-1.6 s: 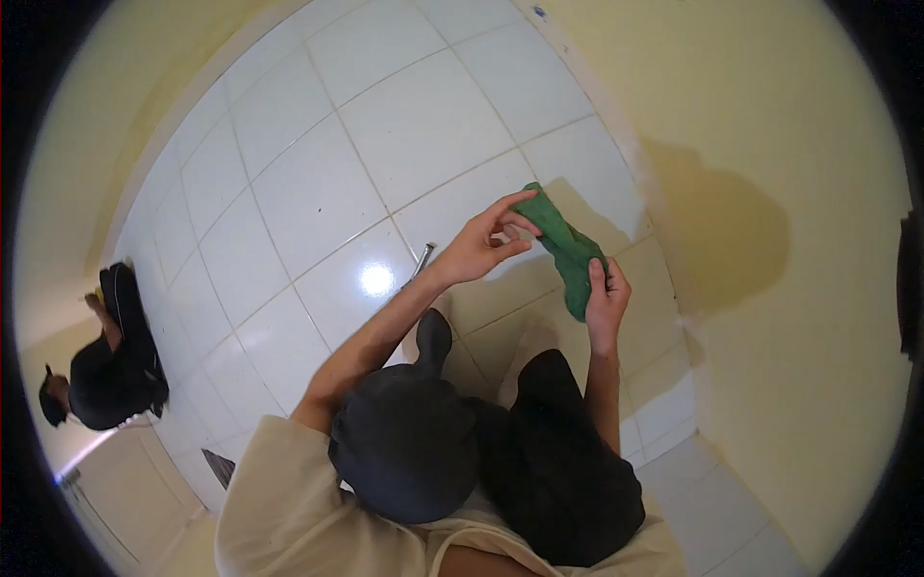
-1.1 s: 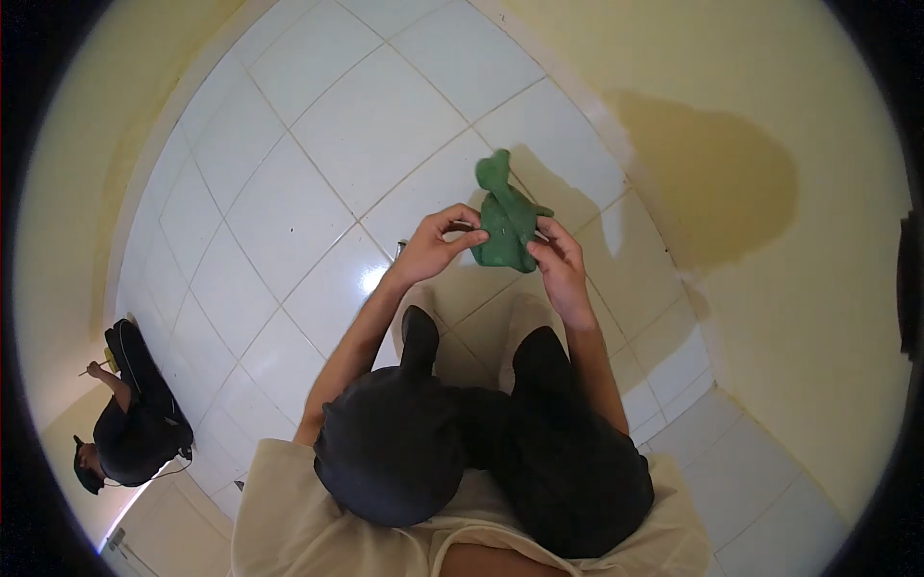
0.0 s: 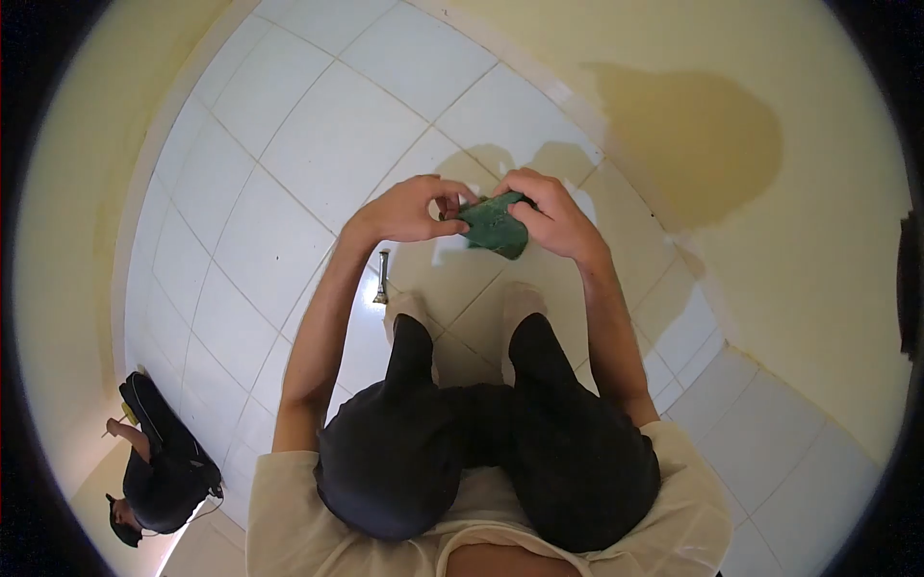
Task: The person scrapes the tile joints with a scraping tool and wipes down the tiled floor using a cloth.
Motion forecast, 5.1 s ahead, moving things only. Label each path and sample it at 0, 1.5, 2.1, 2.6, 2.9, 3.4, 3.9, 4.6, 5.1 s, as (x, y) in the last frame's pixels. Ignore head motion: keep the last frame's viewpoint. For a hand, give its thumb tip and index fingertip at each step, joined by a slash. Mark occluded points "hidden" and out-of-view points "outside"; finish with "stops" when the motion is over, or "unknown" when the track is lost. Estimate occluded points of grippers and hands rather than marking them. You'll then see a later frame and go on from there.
green cloth: (494, 225) (475, 198) (464, 174) (536, 223) (619, 338) (619, 412) (600, 259) (674, 364) (675, 292)
metal scraping tool: (383, 277) (383, 277) (383, 277) (383, 277) (383, 277) (384, 276) (382, 273) (366, 261) (353, 267)
left hand: (464, 222)/(472, 202) (456, 162)/(456, 151) (416, 158)/(407, 123) (538, 260)/(550, 224) (429, 218)/(437, 197) (397, 256)/(370, 230) (382, 255)/(376, 243) (372, 262)/(362, 255) (357, 263)/(352, 256)
right hand: (514, 208)/(504, 197) (511, 232)/(524, 211) (521, 176)/(506, 172) (529, 238)/(528, 210) (618, 353)/(621, 342) (631, 409)/(645, 417) (594, 283)/(619, 249) (683, 356)/(696, 366) (667, 295)/(688, 283)

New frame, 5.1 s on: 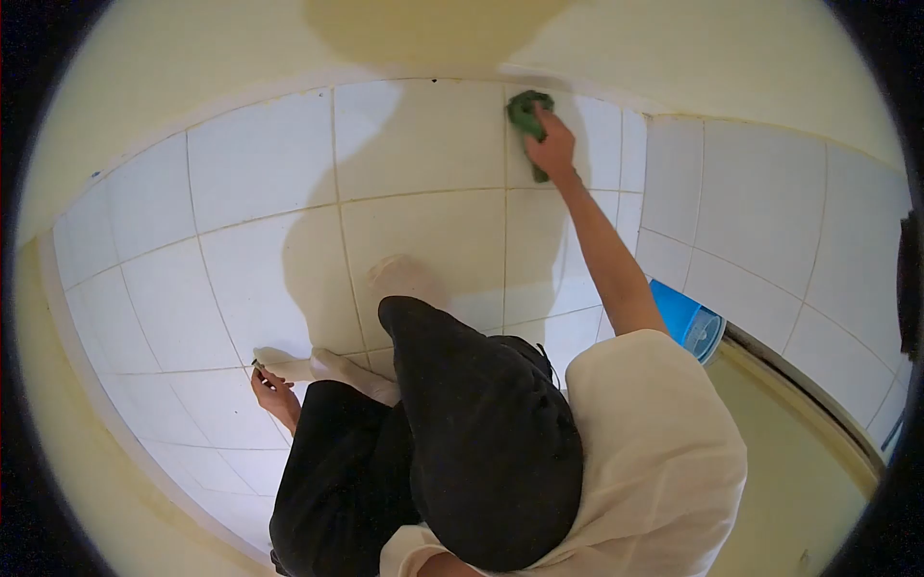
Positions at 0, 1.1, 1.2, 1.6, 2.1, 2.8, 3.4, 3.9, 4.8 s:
green cloth: (530, 123) (546, 216) (537, 218) (284, 261) (290, 234) (280, 171) (242, 328) (332, 191) (190, 363)
metal scraping tool: (266, 375) (254, 199) (253, 206) (225, 387) (296, 441) stops
left hand: (265, 369)/(260, 365) (261, 202)/(259, 184) (258, 213)/(256, 197) (228, 383)/(228, 375) (295, 442)/(297, 432) stops
right hand: (524, 132)/(536, 103) (546, 215)/(545, 191) (538, 223)/(543, 199) (304, 278)/(269, 249) (286, 230)/(271, 208) (281, 181)/(273, 155) (232, 313)/(229, 309) (326, 190)/(322, 158) (177, 359)/(174, 358)

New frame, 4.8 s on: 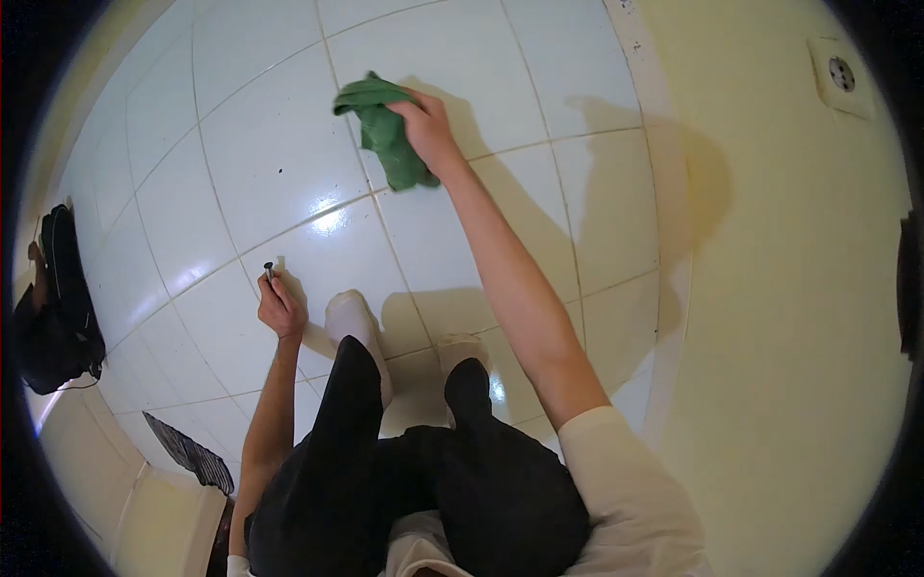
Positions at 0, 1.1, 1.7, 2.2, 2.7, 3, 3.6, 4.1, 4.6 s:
green cloth: (384, 127) outside outside (331, 149) (542, 89) (404, 52) (568, 130) (414, 110) (369, 160)
metal scraping tool: (271, 278) (276, 284) (276, 283) (272, 277) (273, 274) (273, 273) (272, 272) (272, 272) (243, 309)
left hand: (274, 277)/(276, 272) (276, 282)/(276, 277) (278, 282)/(277, 276) (275, 279)/(275, 272) (274, 276)/(274, 271) (273, 277)/(275, 272) (274, 276)/(272, 269) (274, 275)/(274, 269) (245, 310)/(252, 304)
right hand: (395, 107)/(385, 94) outside outside (347, 136)/(345, 106) (548, 74)/(568, 64) (405, 49)/(416, 26) (593, 104)/(580, 102) (411, 132)/(418, 104) (391, 132)/(380, 131)

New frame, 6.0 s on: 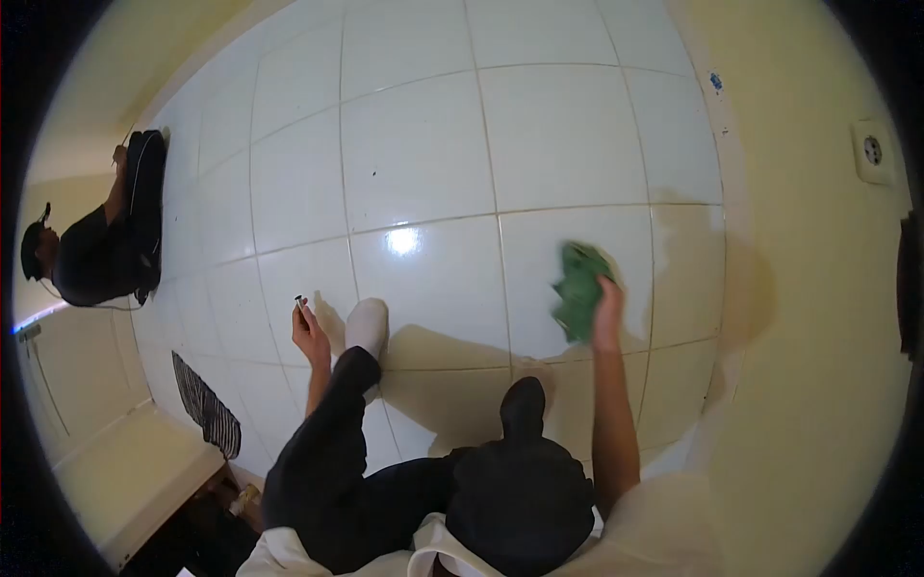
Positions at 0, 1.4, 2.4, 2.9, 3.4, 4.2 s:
green cloth: (580, 290) (619, 290) outside (425, 62) (628, 162) outside
metal scraping tool: (302, 309) (374, 72) (382, 70) (382, 64) (385, 67) (387, 74)
left hand: (305, 307)/(305, 299) (373, 76)/(370, 79) (381, 74)/(382, 68) (379, 70)/(380, 62) (380, 73)/(381, 65) (382, 78)/(384, 71)
right hand: (601, 276)/(589, 273) (607, 286)/(631, 289) outside (427, 78)/(412, 56) (654, 139)/(664, 147) outside

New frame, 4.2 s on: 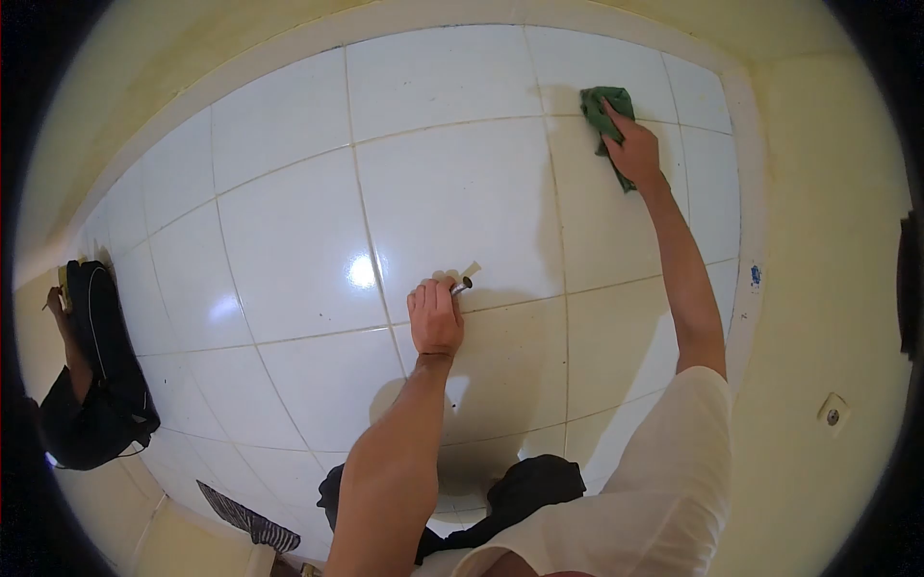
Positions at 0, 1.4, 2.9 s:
green cloth: (608, 123) (635, 236) (608, 66)
right hand: (610, 123)/(615, 96) (670, 220)/(656, 208) (597, 58)/(608, 50)

